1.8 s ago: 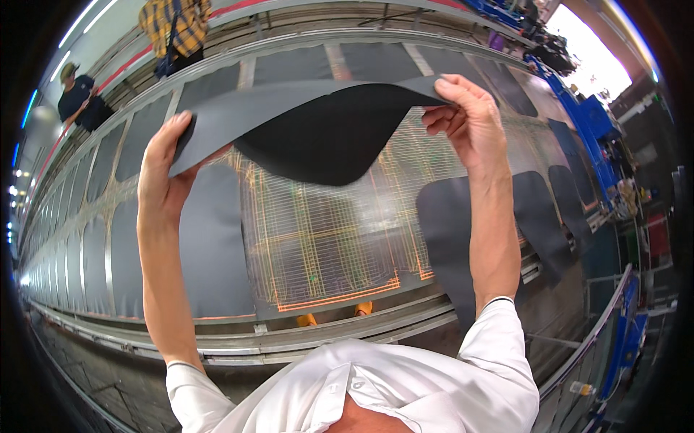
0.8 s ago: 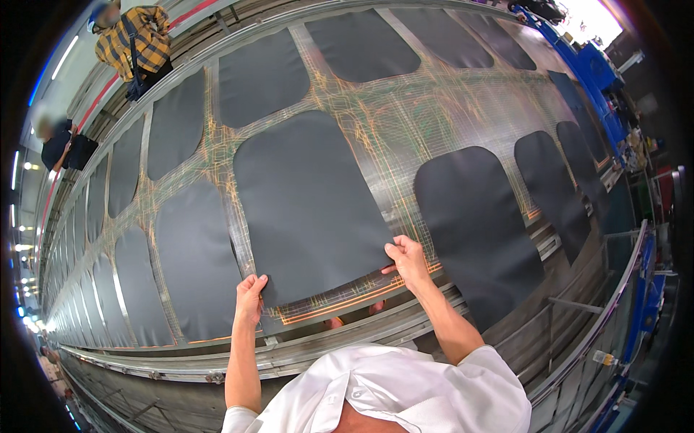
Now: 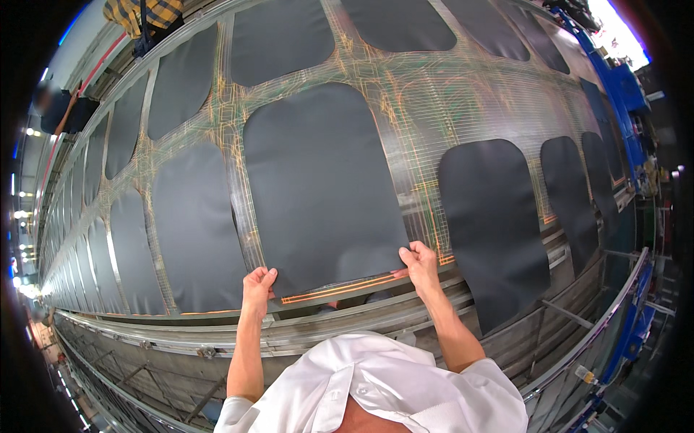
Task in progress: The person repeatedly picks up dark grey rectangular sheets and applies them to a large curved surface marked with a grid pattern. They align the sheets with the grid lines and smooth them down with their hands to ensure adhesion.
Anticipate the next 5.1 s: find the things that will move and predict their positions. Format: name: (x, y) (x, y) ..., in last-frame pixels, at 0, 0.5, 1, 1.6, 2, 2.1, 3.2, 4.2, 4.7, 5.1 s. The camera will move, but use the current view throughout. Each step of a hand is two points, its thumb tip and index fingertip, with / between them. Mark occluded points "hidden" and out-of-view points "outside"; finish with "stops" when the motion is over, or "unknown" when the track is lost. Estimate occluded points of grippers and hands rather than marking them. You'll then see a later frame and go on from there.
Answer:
dark grey sheet with rounded corners: (320, 186) (317, 185) (317, 183) (321, 188) (323, 188) (322, 188) (318, 186) (271, 84) (322, 175) (323, 187)
left hand: (274, 268)/(270, 277) (275, 278)/(274, 285) (277, 282)/(275, 289) (277, 281)/(275, 289) (276, 280)/(276, 287) (276, 279)/(277, 285) (272, 266)/(275, 273) (167, 160)/(184, 164) (260, 261)/(264, 271) (269, 277)/(272, 288)
right hand: (402, 248)/(400, 252) (379, 215)/(384, 193) (344, 196)/(348, 169) (368, 186)/(368, 174) (376, 278)/(386, 273) (386, 249)/(394, 246) (398, 232)/(396, 239) (414, 78)/(413, 85) (398, 237)/(398, 245) (401, 253)/(403, 262)

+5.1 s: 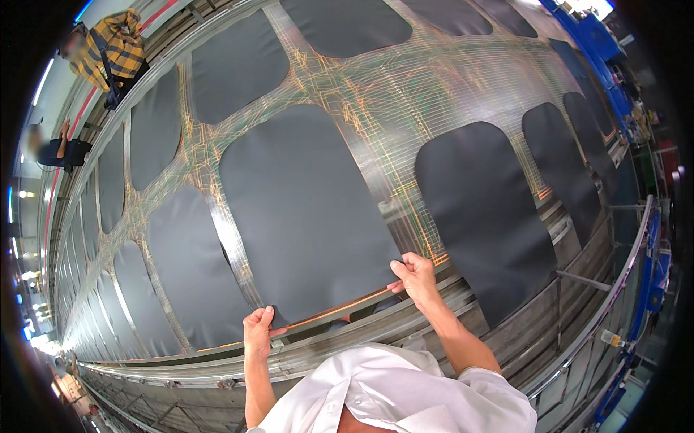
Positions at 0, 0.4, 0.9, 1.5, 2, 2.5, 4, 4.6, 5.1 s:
dark grey sheet with rounded corners: (304, 210) (305, 209) (306, 210) (311, 211) (313, 213) (313, 212) (317, 214) stops
left hand: (270, 306)/(275, 315) (276, 306)/(280, 315) (281, 308)/(285, 317) (286, 313)/(289, 320) (286, 315)/(288, 324) (286, 315)/(289, 325) (290, 319)/(286, 329) stops
right hand: (393, 261)/(397, 269) (395, 264)/(397, 271) (398, 266)/(405, 273) (406, 270)/(413, 275) (408, 272)/(415, 276) (410, 273)/(416, 277) (412, 277)/(420, 281) stops

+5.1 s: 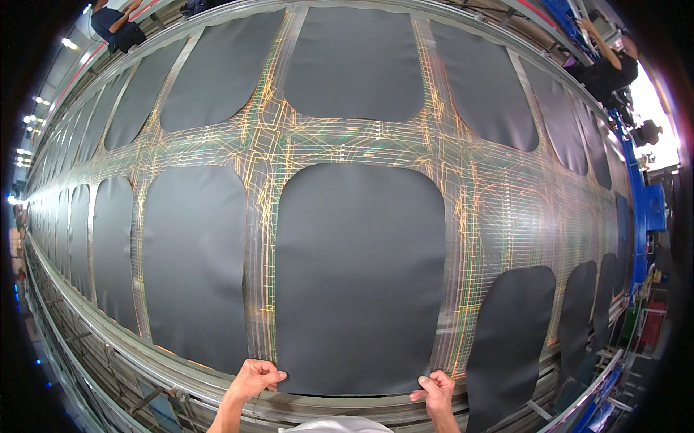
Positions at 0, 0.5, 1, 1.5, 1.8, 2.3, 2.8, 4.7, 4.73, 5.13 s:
left hand: (284, 374)/(276, 382) (284, 375)/(276, 382) (284, 375)/(276, 383) (285, 375)/(276, 384) (286, 375)/(276, 384) (284, 375)/(275, 382) (280, 358)/(277, 367) (358, 340)/(358, 303) (363, 333)/(365, 295) (368, 229)/(351, 187)
right hand: (422, 378)/(426, 383) (421, 379)/(425, 383) (421, 380)/(427, 384) (422, 380)/(428, 385) (422, 379)/(428, 385) (421, 379)/(425, 383) (419, 367)/(418, 371) (366, 320)/(359, 294) (365, 308)/(358, 282) (377, 195)/(374, 168)

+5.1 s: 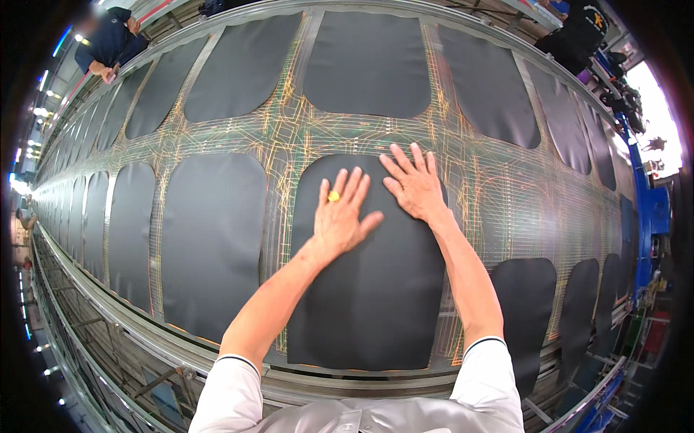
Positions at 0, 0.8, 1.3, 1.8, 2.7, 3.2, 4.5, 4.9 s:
left hand: (375, 214)/(361, 176) (359, 201)/(347, 170) (347, 217)/(330, 185) (385, 262)/(382, 230) (336, 345)/(348, 320) (343, 334)/(360, 306) (289, 353)/(277, 338) (280, 372)/(264, 359)
right hand: (385, 183)/(383, 159) (368, 189)/(376, 161) (397, 209)/(416, 183) (396, 244)/(409, 217) (392, 327)/(403, 304) (382, 373)/(370, 345) (348, 285)/(362, 255) (290, 343)/(287, 309)

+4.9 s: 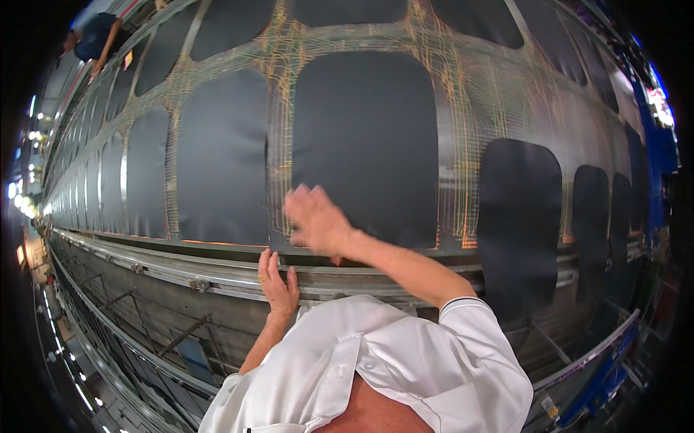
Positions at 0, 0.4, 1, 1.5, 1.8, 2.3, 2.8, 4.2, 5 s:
dark grey sheet with rounded corners: (519, 225) (519, 225) (519, 225) (519, 225) (503, 209) (507, 220) (548, 234) (580, 40) (538, 81)
left hand: (291, 266)/(275, 251) (290, 263)/(274, 247) (292, 256)/(276, 242) (355, 302)/(348, 291) (436, 310)/(430, 302) (481, 290)/(480, 294) (540, 267)/(534, 280) unknown
right hand: (299, 229)/(297, 194) (286, 211)/(288, 172) (359, 273)/(363, 241) (541, 299)/(551, 297) (551, 281)/(550, 280) (547, 279)/(544, 281) (611, 267)/(604, 267) unknown

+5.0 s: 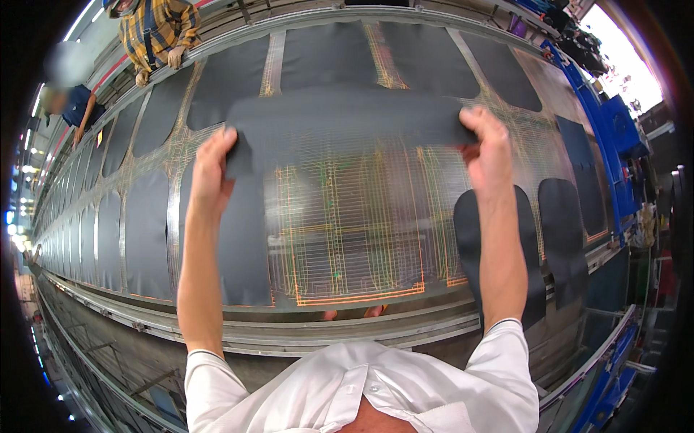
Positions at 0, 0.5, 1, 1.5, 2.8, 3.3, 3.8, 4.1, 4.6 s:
dark grey sheet with rounded corners: (349, 121) (351, 194) (351, 204) (350, 205) (356, 209) stops
left hand: (233, 128)/(238, 131) (289, 254)/(287, 265) (295, 271)/(293, 281) (297, 274)/(295, 281) (301, 288)/(300, 296) (302, 289)/(300, 298) (302, 289)/(300, 298) (302, 289)/(301, 297) (298, 284)/(297, 292)
right hand: (467, 109)/(479, 129) (415, 252)/(412, 257) (418, 264)/(415, 267) (417, 267)/(415, 272) (442, 256)/(447, 260) (316, 151)/(323, 125) (322, 152)/(331, 130) (347, 170)/(353, 147) (421, 282)/(431, 277)

